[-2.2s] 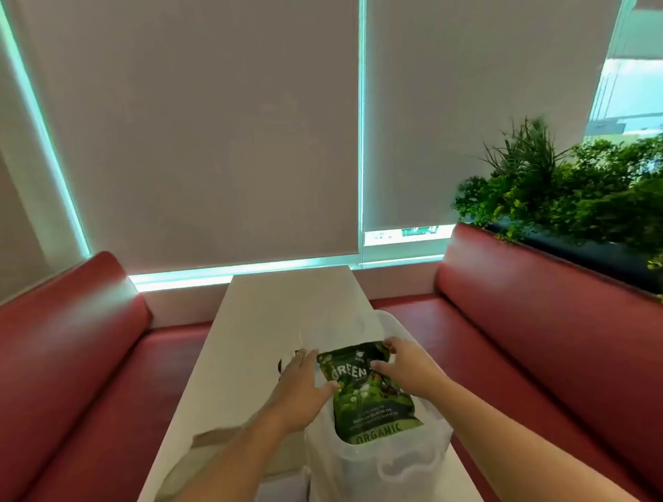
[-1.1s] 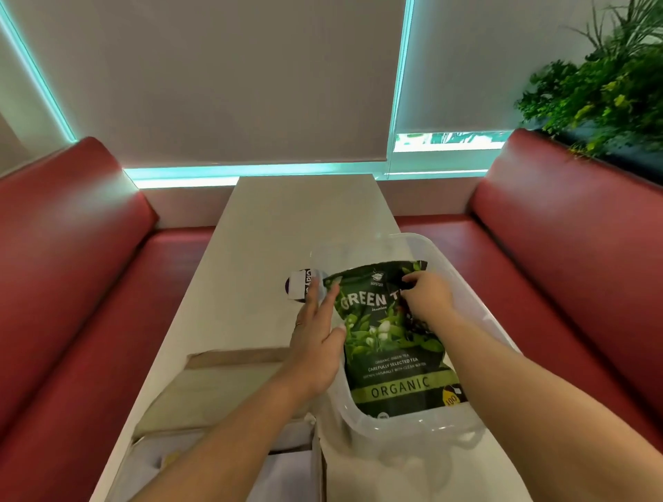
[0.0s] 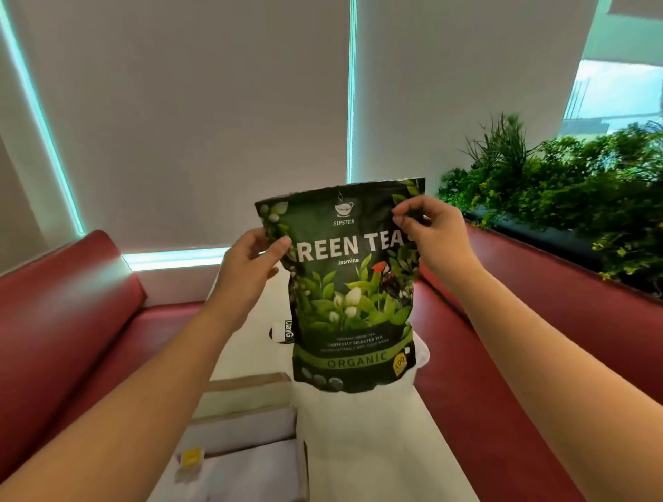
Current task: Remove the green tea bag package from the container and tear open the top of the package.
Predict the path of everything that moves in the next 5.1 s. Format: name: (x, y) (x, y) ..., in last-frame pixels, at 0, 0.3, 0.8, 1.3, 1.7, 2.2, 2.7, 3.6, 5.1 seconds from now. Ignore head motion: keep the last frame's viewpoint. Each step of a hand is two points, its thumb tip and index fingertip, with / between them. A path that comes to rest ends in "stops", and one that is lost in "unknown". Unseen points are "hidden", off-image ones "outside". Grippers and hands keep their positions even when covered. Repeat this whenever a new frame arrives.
green tea pouch: (348, 285) (353, 386) outside outside outside outside outside (393, 493) outside
left hand: (285, 237)/(284, 232) (289, 327)/(291, 314) (341, 497)/(337, 454) (385, 421)/(382, 446) (380, 397)/(374, 434) (374, 396)/(384, 426) (383, 398)/(395, 428) (357, 395)/(363, 422) (356, 433)/(393, 409)
right hand: (397, 217)/(394, 212) (403, 295)/(404, 293) (376, 391)/(382, 392) (368, 407)/(363, 423) (376, 414)/(367, 431) (390, 443)/(381, 433) (389, 432)/(402, 460) (419, 411)/(425, 434) (458, 429)/(398, 426)

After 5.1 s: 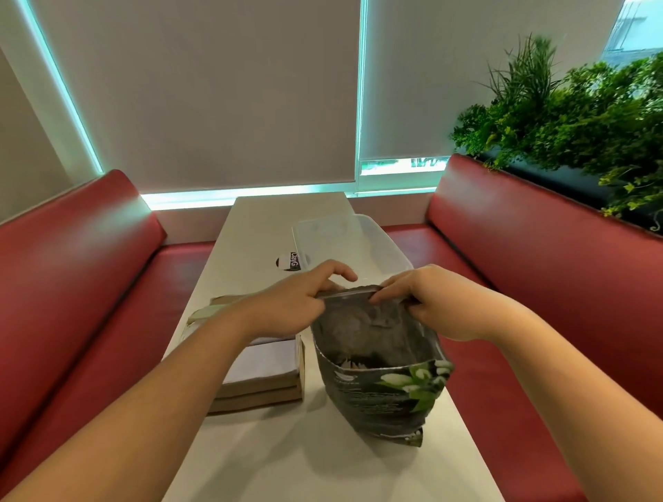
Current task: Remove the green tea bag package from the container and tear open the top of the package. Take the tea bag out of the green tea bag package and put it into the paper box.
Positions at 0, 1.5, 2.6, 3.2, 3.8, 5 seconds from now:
green tea pouch: (379, 367) (238, 202) (233, 273) (221, 256) (205, 183) (208, 197)
left hand: (330, 301)/(361, 284) (162, 132)/(215, 120) (200, 263)/(211, 267) (188, 255)/(209, 238) (174, 231)/(187, 209) (179, 225)/(194, 217)
right hand: (413, 299)/(365, 299) (281, 121)/(257, 120) (254, 267)/(241, 257) (244, 260)/(233, 236) (226, 234)/(230, 189) (233, 235)/(228, 190)

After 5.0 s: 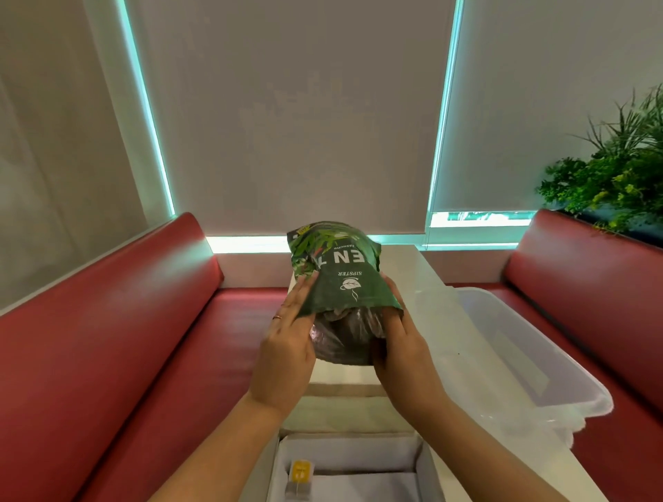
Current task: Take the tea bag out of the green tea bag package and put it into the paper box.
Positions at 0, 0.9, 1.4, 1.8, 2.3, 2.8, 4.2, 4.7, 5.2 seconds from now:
green tea pouch: (342, 285) (340, 363) (350, 360) (352, 351) (353, 352) (358, 362) (346, 353) (350, 350) (347, 354)
small bunch of yellow-tagged tea bags: hidden hidden hidden hidden (359, 380) (364, 493) outside stops
left hand: (305, 324)/(319, 308) (307, 378)/(320, 362) (323, 368)/(345, 337) (336, 350)/(366, 321) (332, 346)/(357, 315) (329, 353)/(359, 324) (322, 348)/(353, 317) (326, 345)/(356, 314) (324, 351)/(353, 319)
right hand: (368, 337)/(374, 280) (375, 392)/(369, 343) (350, 404)/(335, 365) (346, 387)/(342, 368) (372, 412)/(360, 380) outside (331, 376)/(337, 365) (353, 367)/(358, 348) (361, 391)/(352, 369)

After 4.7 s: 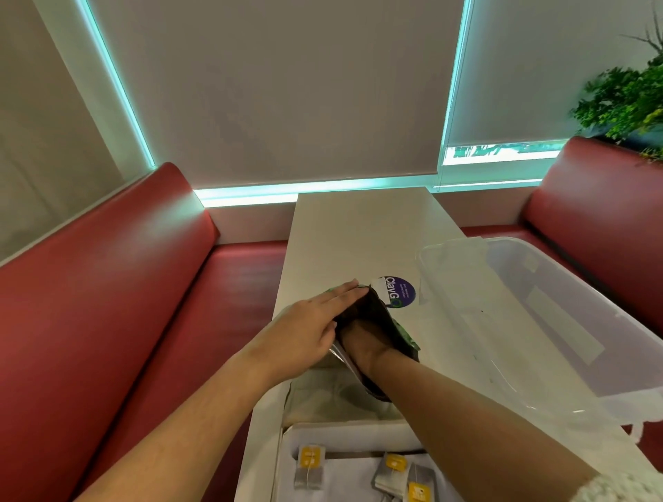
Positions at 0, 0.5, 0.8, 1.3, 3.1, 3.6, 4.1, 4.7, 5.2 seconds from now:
green tea pouch: (363, 326) (358, 330) (369, 338) (367, 346) (378, 322) (377, 314) (384, 319) (375, 334) (370, 352)
bunch of yellow-tagged tea bags: hidden (362, 340) (383, 413) (341, 474) (357, 484) stops
bunch of yellow-tagged tea bags: hidden hidden hidden hidden hidden hidden hidden (382, 379) outside
left hand: (332, 320)/(368, 282) (329, 326)/(365, 287) (330, 330)/(363, 291) (328, 336)/(362, 299) (341, 310)/(375, 281) (339, 299)/(374, 272) (349, 309)/(383, 277) (341, 326)/(372, 297) (331, 339)/(363, 312)
right hand: (366, 341)/(370, 316) (376, 371)/(365, 345) (393, 460)/(376, 427) outside/(333, 486) (363, 343)/(361, 333) unknown

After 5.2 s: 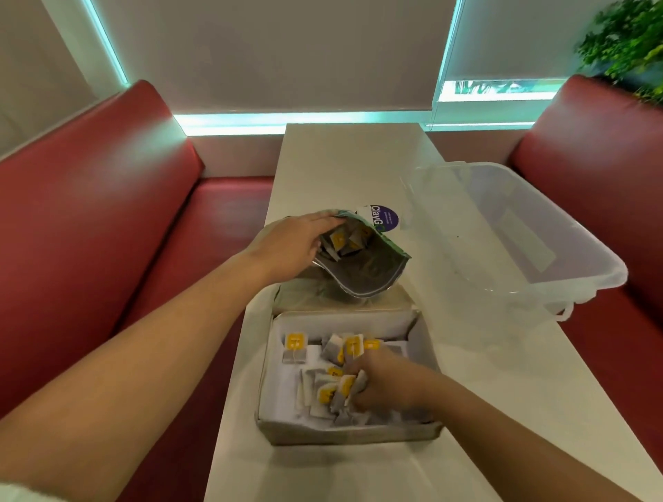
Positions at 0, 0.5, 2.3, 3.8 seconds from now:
green tea pouch: (352, 249) (353, 247) (365, 229) (358, 249)
left hand: (318, 238)/(348, 215) (318, 233)/(345, 208) (335, 213)/(367, 185) (322, 235)/(352, 210)
right hand: (354, 403)/(347, 390) (375, 388)/(355, 379) (337, 234)/(339, 228) (317, 392)/(312, 361)

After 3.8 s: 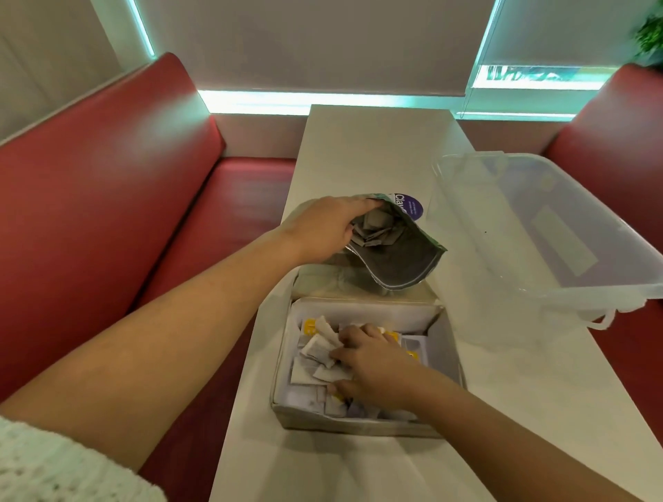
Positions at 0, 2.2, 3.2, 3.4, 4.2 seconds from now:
green tea pouch: (385, 238) (403, 219) (398, 235) stops
left hand: (348, 220)/(382, 196) (369, 201)/(409, 173) (363, 217)/(399, 193) (361, 215)/(393, 190) (356, 214)/(390, 185)
right hand: (332, 380)/(329, 348) (363, 233)/(362, 219) (388, 370)/(373, 320) (403, 354)/(387, 328) (399, 349)/(396, 348)

